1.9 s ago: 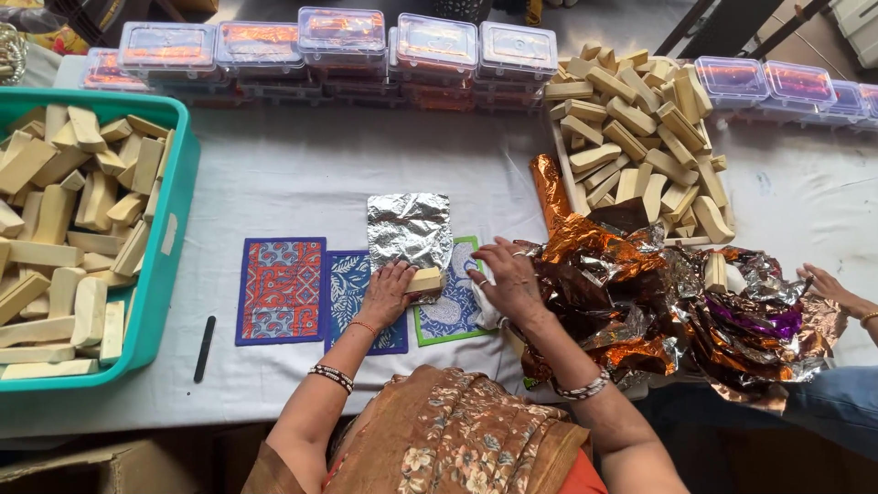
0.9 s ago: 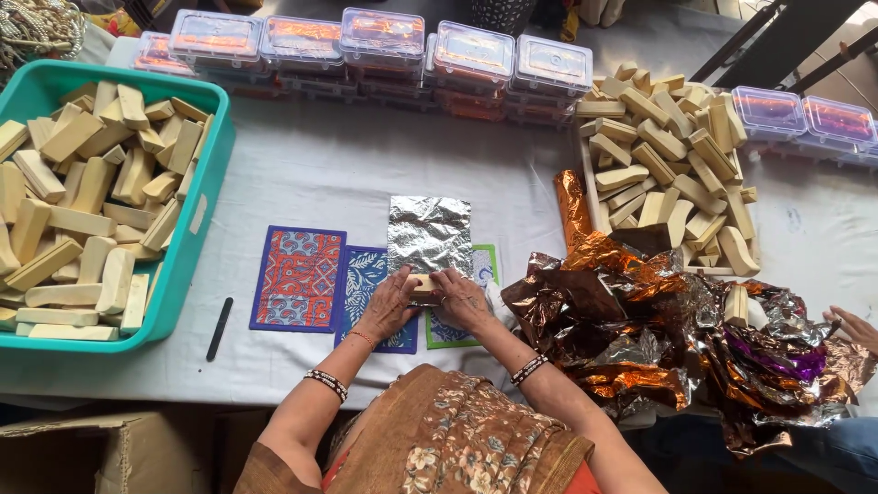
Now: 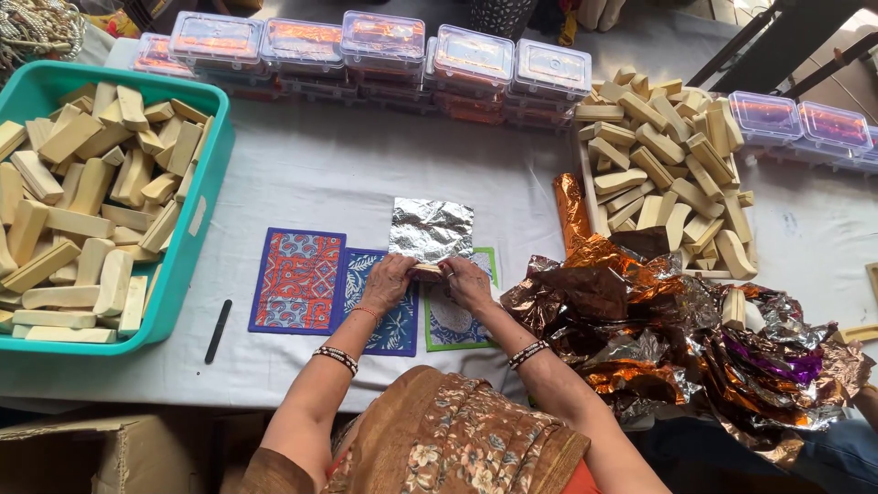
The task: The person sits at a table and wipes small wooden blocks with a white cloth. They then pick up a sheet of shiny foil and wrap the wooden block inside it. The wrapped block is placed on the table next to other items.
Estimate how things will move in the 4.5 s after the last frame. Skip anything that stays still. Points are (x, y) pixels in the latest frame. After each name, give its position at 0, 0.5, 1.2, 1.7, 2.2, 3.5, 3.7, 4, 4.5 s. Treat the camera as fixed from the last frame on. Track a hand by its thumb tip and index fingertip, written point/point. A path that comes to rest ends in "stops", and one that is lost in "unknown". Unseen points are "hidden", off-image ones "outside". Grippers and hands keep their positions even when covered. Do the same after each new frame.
silver and copper foil sheet: (431, 237) (434, 245) (431, 247) (434, 245) (434, 246) (432, 257) (431, 260) (428, 274) (427, 274)
left hand: (411, 272)/(416, 261) (414, 266)/(412, 263) (413, 278)/(419, 273) (410, 286)/(421, 265) (410, 284)/(422, 266) (407, 286)/(418, 263) (408, 286)/(417, 266) (414, 290)/(416, 273) (415, 276)/(418, 261)
right hand: (440, 264)/(439, 265) (441, 274)/(440, 267) (443, 269)/(445, 269) (450, 263)/(454, 265) (434, 291)/(433, 267) (434, 294)/(437, 265) (435, 293)/(437, 268) (436, 293)/(437, 279) (437, 279)/(439, 271)

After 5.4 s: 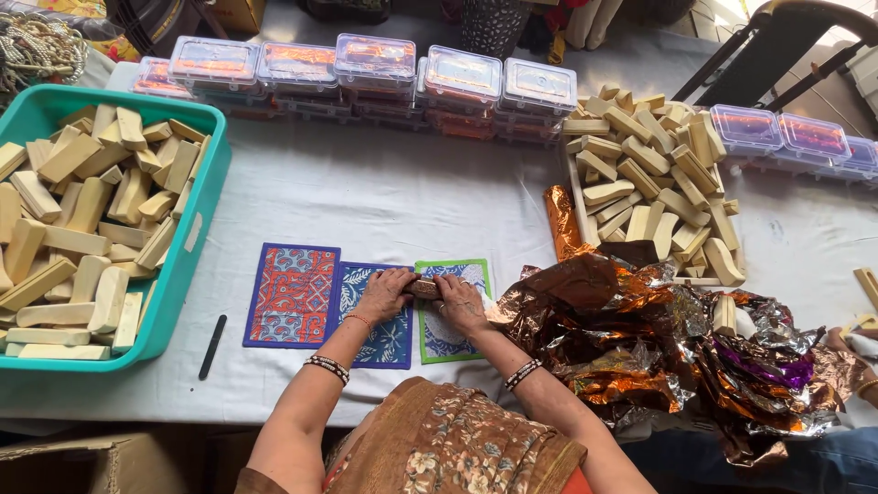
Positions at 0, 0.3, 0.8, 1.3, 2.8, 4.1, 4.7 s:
silver and copper foil sheet: (424, 288) (423, 275) (426, 255) (417, 246) (531, 184) (544, 229) (544, 229)
left hand: (410, 298)/(416, 275) (409, 274)/(378, 242) (426, 252)/(429, 244) (427, 242)/(417, 236) (391, 288)/(390, 280) (387, 288)/(387, 282) (381, 289)/(381, 284)
right hand: (436, 305)/(435, 276) (437, 284)/(441, 281) (446, 262)/(441, 258) (431, 278)/(438, 241) (543, 192)/(538, 191) (488, 227)/(496, 219) (474, 294)/(491, 277)

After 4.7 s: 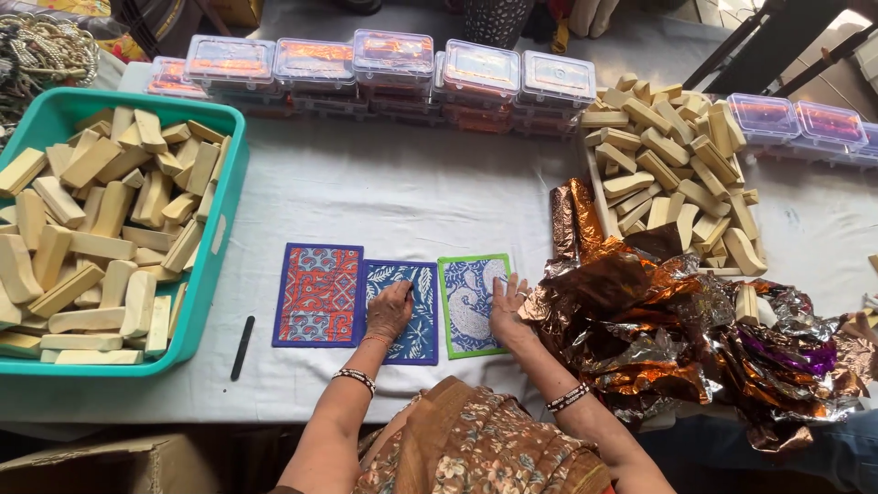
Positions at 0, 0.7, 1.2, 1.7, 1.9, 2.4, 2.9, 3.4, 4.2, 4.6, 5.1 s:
curved pale wooden block: (139, 303) (139, 303) (139, 303) (157, 286) (168, 284) (154, 255) (351, 275) stops
pale wooden block: (159, 325) (159, 325) (159, 325) (159, 325) (159, 325) (159, 325) (159, 325) (158, 305) (240, 243) (416, 278) (425, 310)
small white cloth: (510, 305) (424, 314) (428, 317) (432, 320) (433, 322) (433, 320) (433, 324) (431, 321) (438, 314) (445, 278) (440, 309)
left hand: (408, 293)/(408, 288) (373, 328)/(376, 319) (163, 292)/(138, 285) (181, 302)/(132, 288) (178, 304)/(138, 293) (167, 261)/(145, 257) (304, 263)/(292, 242) (198, 310)/(167, 286) (242, 238)/(233, 226) (407, 263)/(407, 264) (413, 273)/(447, 281)
right hand: (498, 295)/(514, 278) (432, 301)/(429, 284) (412, 325)/(426, 291) (415, 325)/(430, 294) (416, 324)/(430, 295) (414, 325)/(429, 295) (416, 324)/(429, 295) (415, 322)/(428, 294) (426, 321)/(427, 299) (451, 265)/(450, 251) (425, 307)/(425, 288)

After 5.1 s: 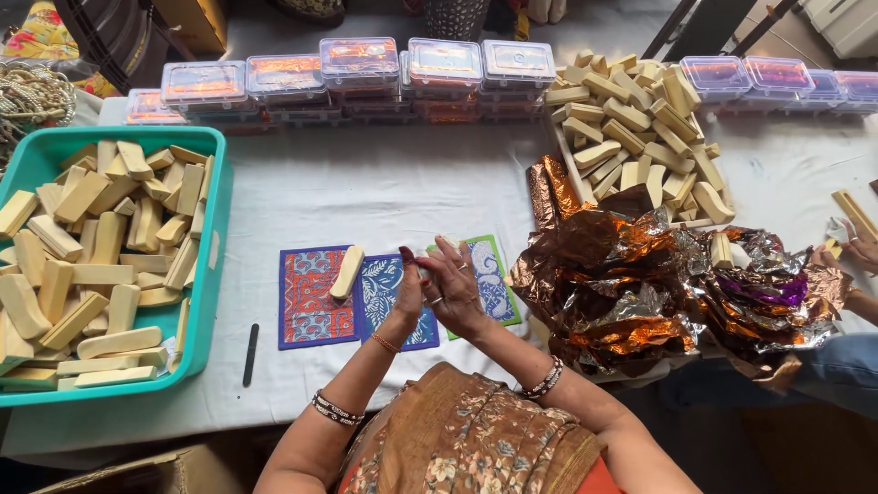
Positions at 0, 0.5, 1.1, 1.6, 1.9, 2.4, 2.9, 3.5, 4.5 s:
pale wooden block: (423, 284) (444, 263) (447, 273) (446, 280) (438, 270) (436, 258) (448, 242) (436, 256) hidden
small white cloth: (436, 274) (465, 218) (475, 232) (446, 245) (450, 247) (460, 214) (461, 210) (443, 212) (416, 255)
left hand: (406, 253)/(439, 258) (434, 253)/(453, 265) (450, 269)/(448, 269) (446, 264)/(457, 280) (436, 258)/(451, 265) (444, 248)/(449, 247) (459, 246)/(458, 238) (429, 229)/(443, 258) (428, 251)/(449, 245)
right hand: (422, 279)/(420, 261) (482, 208)/(475, 206) (486, 221)/(477, 229) (456, 235)/(453, 239) (460, 244)/(460, 239) (467, 213)/(459, 220) (475, 194)/(463, 203) (448, 203)/(444, 205) (420, 264)/(412, 251)

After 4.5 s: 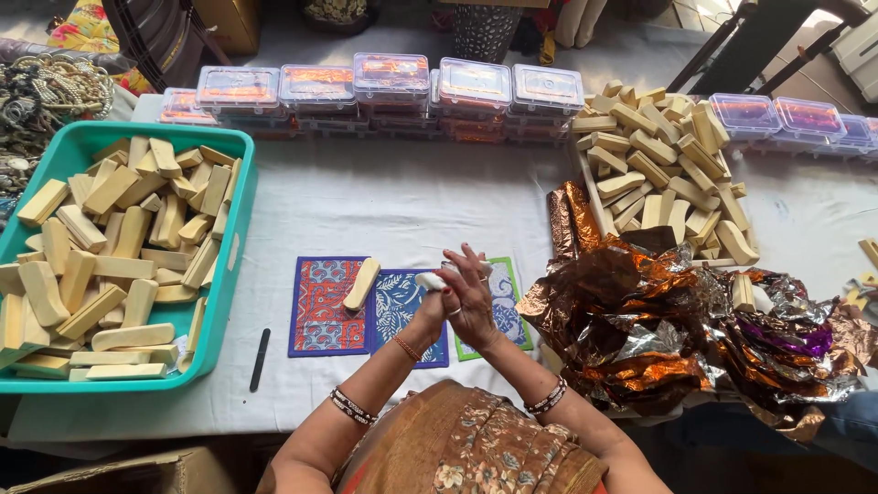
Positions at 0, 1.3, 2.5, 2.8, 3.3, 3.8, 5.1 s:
small white cloth: (439, 279) (434, 285) (435, 286) (470, 251) (456, 265) (440, 285) (445, 294)
left hand: (448, 272)/(468, 267) (451, 269)/(471, 268) (448, 269)/(461, 275) (465, 281)/(478, 289) (462, 278)/(474, 288) (461, 276)/(471, 275) (457, 284)/(472, 278)
right hand: (443, 288)/(435, 274) (442, 290)/(437, 278) (444, 288)/(442, 279) (477, 243)/(473, 244) (463, 264)/(460, 266) (454, 284)/(450, 275) (442, 305)/(444, 287)

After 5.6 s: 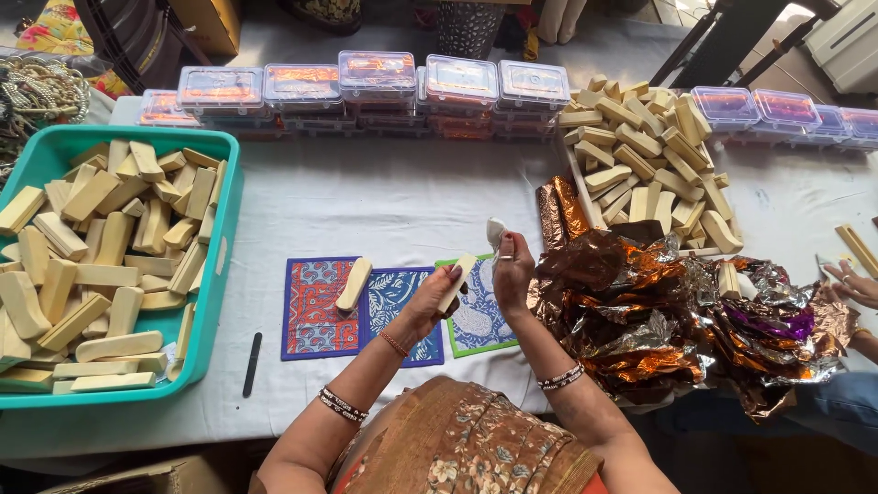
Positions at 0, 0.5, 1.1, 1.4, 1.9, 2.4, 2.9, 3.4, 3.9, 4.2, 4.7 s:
pale wooden block: (456, 283) (464, 297) (457, 300) (454, 290) (486, 309) (484, 318) (443, 302) stops
small white cloth: (497, 237) (467, 248) (449, 262) (485, 243) (494, 262) (486, 285) (460, 284) (450, 258) (415, 285) (469, 251) (434, 260)
left hand: (463, 274)/(466, 272) (461, 271)/(474, 288) (435, 272)/(462, 270) (453, 276)/(466, 287) (484, 290)/(494, 290) (480, 299)/(488, 295) (438, 283)/(451, 296) (440, 292)/(450, 309) (442, 284)/(454, 286) (439, 280)/(454, 291) (442, 279)/(455, 283)
right hand: (504, 237)/(490, 242) (479, 241)/(473, 245) (457, 258)/(457, 253) (493, 244)/(486, 249) (508, 249)/(495, 261) (493, 284)/(486, 280) (483, 283)/(467, 280) (458, 253)/(455, 256) (427, 283)/(424, 276) (478, 243)/(468, 250) (445, 251)/(443, 253)

